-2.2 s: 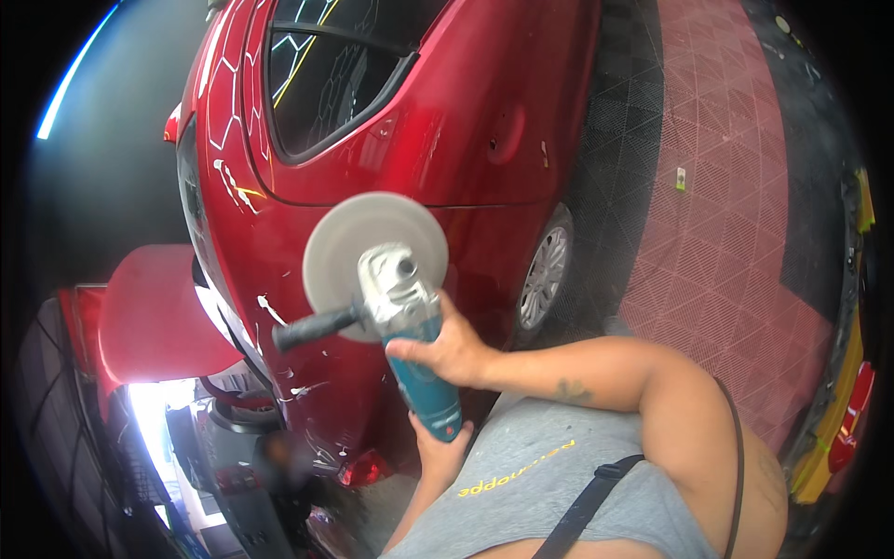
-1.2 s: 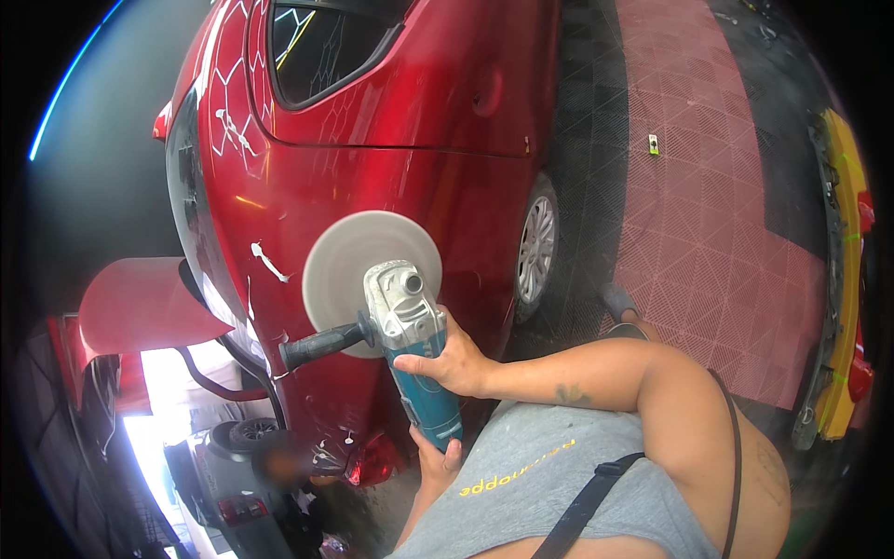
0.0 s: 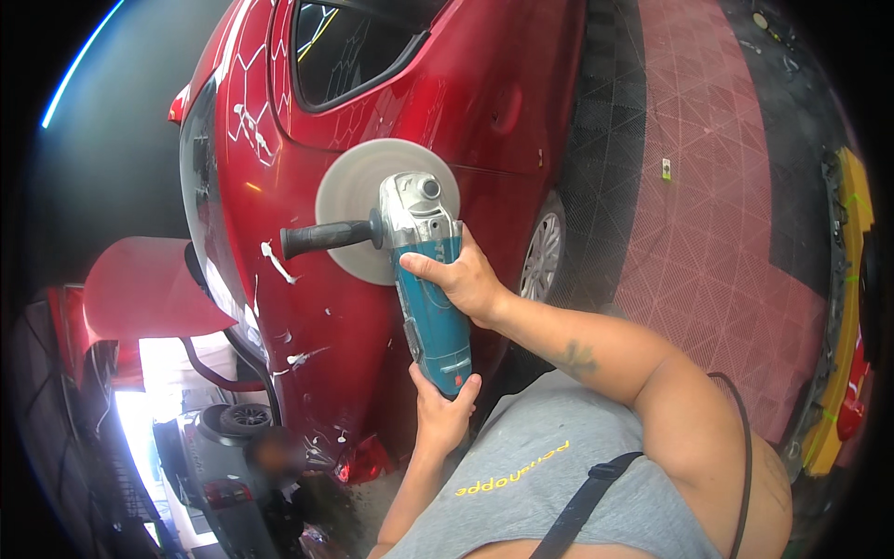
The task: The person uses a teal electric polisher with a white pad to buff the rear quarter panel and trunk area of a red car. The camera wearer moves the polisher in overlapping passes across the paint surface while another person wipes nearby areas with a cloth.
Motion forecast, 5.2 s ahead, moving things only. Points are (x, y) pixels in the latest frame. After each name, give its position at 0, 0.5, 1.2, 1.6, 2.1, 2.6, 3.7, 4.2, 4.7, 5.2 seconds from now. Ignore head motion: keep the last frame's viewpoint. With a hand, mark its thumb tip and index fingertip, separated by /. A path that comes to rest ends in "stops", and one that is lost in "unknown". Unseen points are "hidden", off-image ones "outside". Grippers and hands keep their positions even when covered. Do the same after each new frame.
teal electric polisher with white pad: (416, 252) (382, 344) (481, 158) (429, 292) (398, 355) (414, 309) (265, 141) (357, 285) (306, 142) (290, 155)
left hand: (477, 375)/(435, 363) (455, 445)/(410, 429) (525, 286)/(473, 265) (484, 407)/(435, 387) (464, 455)/(419, 436) (468, 423)/(435, 398) (397, 232)/(358, 241) (476, 360)/(427, 354) (431, 243)/(368, 239) (453, 216)/(392, 236)
right hand: (403, 259)/(424, 231) (374, 384)/(399, 321) (480, 147)/(474, 156) (420, 324)/(428, 287) (387, 406)/(401, 351) (409, 342)/(419, 306) (237, 157)/(265, 131) (394, 379)/(391, 296) (337, 244)/(344, 160) (352, 238)/(338, 163)

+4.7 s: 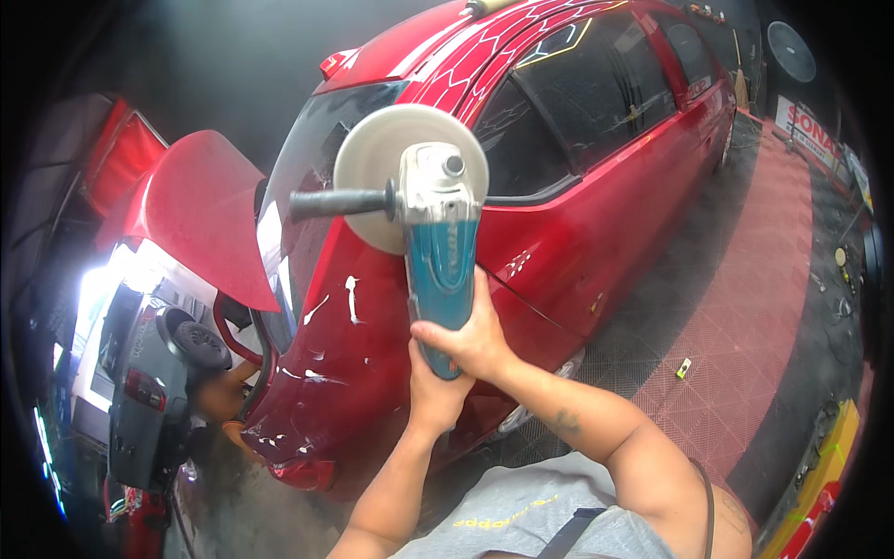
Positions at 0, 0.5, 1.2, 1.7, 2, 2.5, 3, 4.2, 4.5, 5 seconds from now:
teal electric polisher with white pad: (436, 217) (416, 218) (380, 401) (370, 372) (380, 302) (267, 425) (260, 426) (346, 247) (340, 313) (292, 426)
left hand: (479, 364)/(431, 326) (508, 355)/(451, 336) (380, 450)/(358, 439) (356, 431)/(344, 416) (350, 377)/(343, 358) (256, 464)/(260, 456) (246, 451)/(248, 445) (311, 287)/(315, 278) (311, 356)/(311, 332) (289, 471)/(283, 462)
right hand: (415, 329)/(457, 259) (433, 338)/(451, 257) (457, 459)/(443, 387) (497, 453)/(481, 367) (535, 418)/(560, 295) (367, 516)/(331, 410) (306, 529)/(287, 431) (522, 392)/(471, 215) (530, 417)/(473, 268) (425, 481)/(374, 409)

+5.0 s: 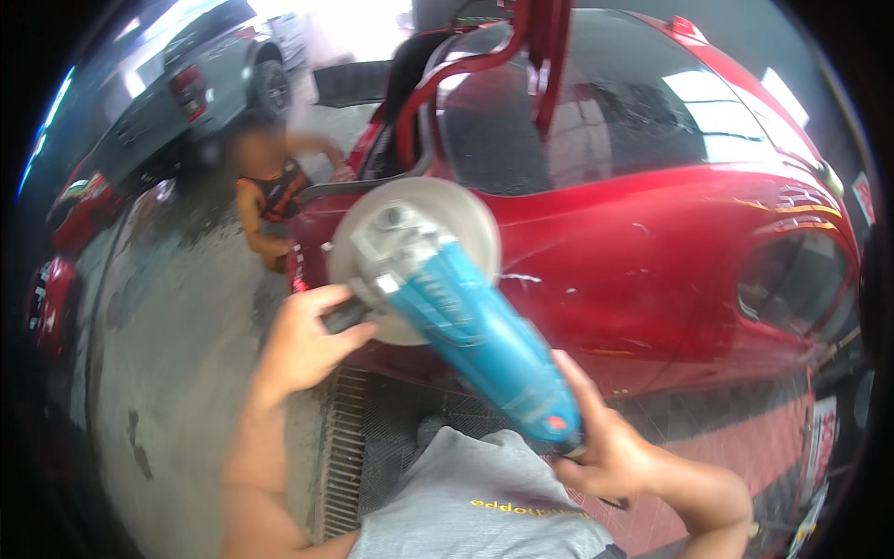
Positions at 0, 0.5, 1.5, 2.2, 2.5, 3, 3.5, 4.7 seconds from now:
teal electric polisher with white pad: (440, 286) (619, 323) (563, 379) (373, 367) (511, 388) (518, 404) (355, 380) (442, 367)
left hand: (372, 330)/(369, 309) (562, 384)/(556, 343) (516, 429)/(508, 408) (355, 405)/(350, 397) (476, 434)/(467, 422) (489, 445)/(484, 438) (343, 413)/(341, 405) (393, 403)/(390, 388)
right hand: (564, 464)/(565, 354) (638, 456)/(653, 414) (580, 473)/(591, 438) (469, 447)/(480, 395) (544, 455)/(553, 433) (548, 458)/(553, 440) (450, 432)/(452, 410) (504, 471)/(514, 439)

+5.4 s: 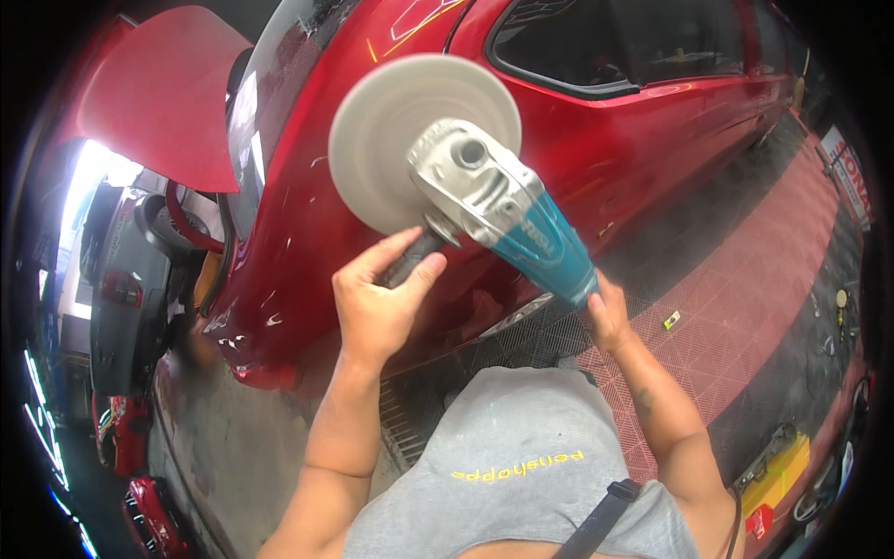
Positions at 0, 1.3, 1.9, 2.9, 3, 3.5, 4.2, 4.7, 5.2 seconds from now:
teal electric polisher with white pad: (478, 189) (359, 321) (431, 170) (447, 69) (454, 50) (407, 149) (363, 300) (440, 144) (317, 317)
left hand: (437, 264)/(417, 237) (335, 378)/(323, 358) (378, 249)/(368, 230) (367, 125)/(362, 118) (369, 94)/(365, 92) (349, 216)/(344, 201) (344, 355)/(332, 342) (384, 243)/(376, 231) (301, 380)/(292, 364)
right hand: (591, 299)/(577, 283) (468, 400)/(483, 340) (549, 307)/(563, 251) (574, 223)/(582, 179) (582, 203)/(583, 168) (531, 291)/(548, 233) (484, 371)/(495, 305) (608, 279)/(614, 239) (441, 393)/(447, 329)

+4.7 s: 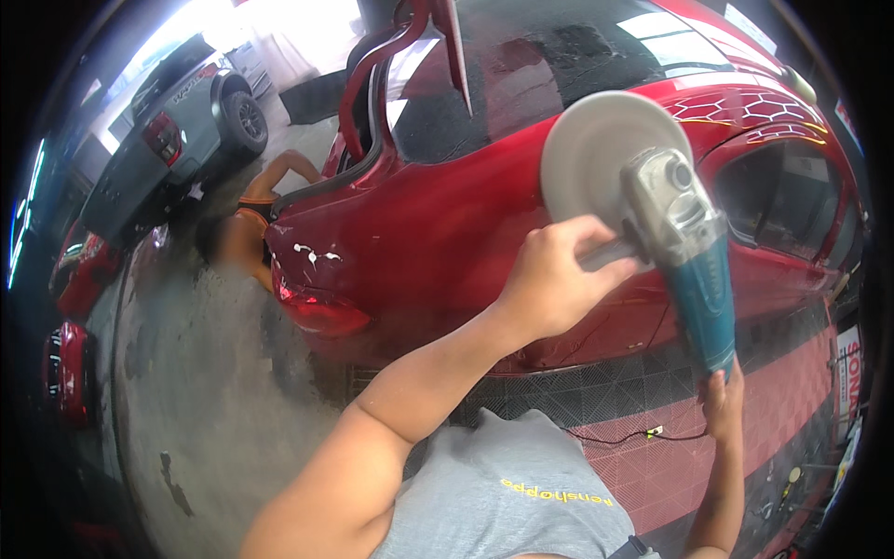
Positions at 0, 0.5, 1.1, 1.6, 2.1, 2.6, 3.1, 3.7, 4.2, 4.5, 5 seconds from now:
teal electric polisher with white pad: (668, 217) (448, 286) (581, 252) (526, 298) (410, 312) (621, 331) (408, 350) (583, 256) (377, 306) (438, 293) (569, 276)
left hand: (619, 265)/(604, 250) (398, 341)/(388, 319) (536, 306)/(524, 284) (484, 355)/(472, 331) (370, 367)/(357, 348) (581, 389)/(567, 364) (387, 400)/(380, 390) (514, 320)/(497, 290) (339, 358)/(325, 341) (395, 352)/(380, 328) (518, 328)/(514, 297)
right hand: (714, 366)/(709, 341) (537, 412)/(561, 356) (613, 391)/(646, 346) (567, 419)/(597, 372) (492, 420)/(519, 356) (617, 433)/(627, 415) (509, 430)/(517, 381) (607, 398)/(617, 374) (468, 414)/(487, 368) (518, 402)/(538, 352) (574, 398)/(596, 375)

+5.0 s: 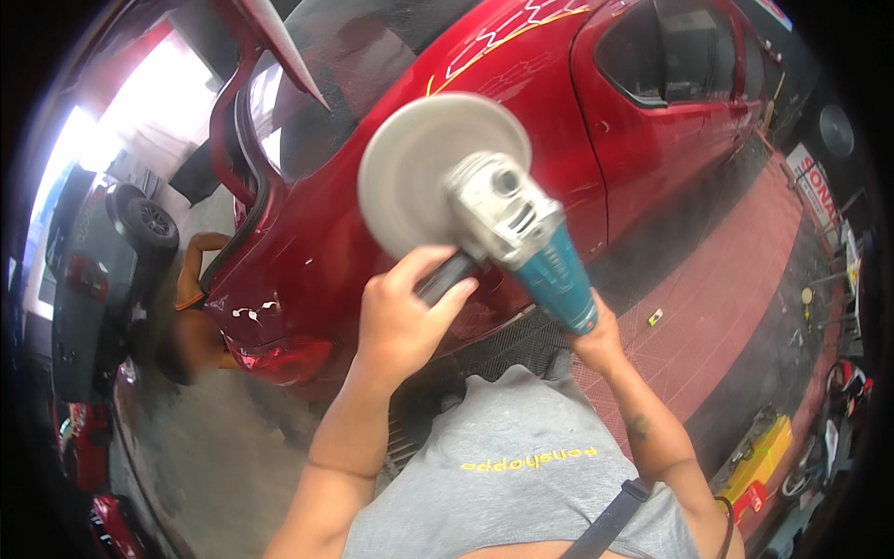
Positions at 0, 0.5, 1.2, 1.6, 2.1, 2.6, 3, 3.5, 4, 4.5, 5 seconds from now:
teal electric polisher with white pad: (496, 212) (379, 314) (571, 240) (490, 274) (528, 126) (488, 180) (556, 57) (596, 22) (442, 208) (580, 46) (475, 209)
left hand: (466, 284)/(448, 256) (359, 378)/(342, 361) (556, 288)/(548, 260) (486, 337)/(470, 305) (509, 171)/(499, 134) (471, 226)/(458, 190) (515, 38)/(503, 14) outside (405, 265)/(392, 229) (519, 37)/(506, 24) (442, 275)/(429, 241)
right hand: (560, 324)/(569, 293) (485, 379)/(491, 339) (580, 352)/(589, 324) (552, 356)/(559, 325) (560, 260)/(568, 229) (543, 298)/(551, 264) (539, 217)/(553, 185) (571, 158)/(574, 134) (518, 327)/(528, 280) (607, 208)/(617, 172) (544, 327)/(554, 282)

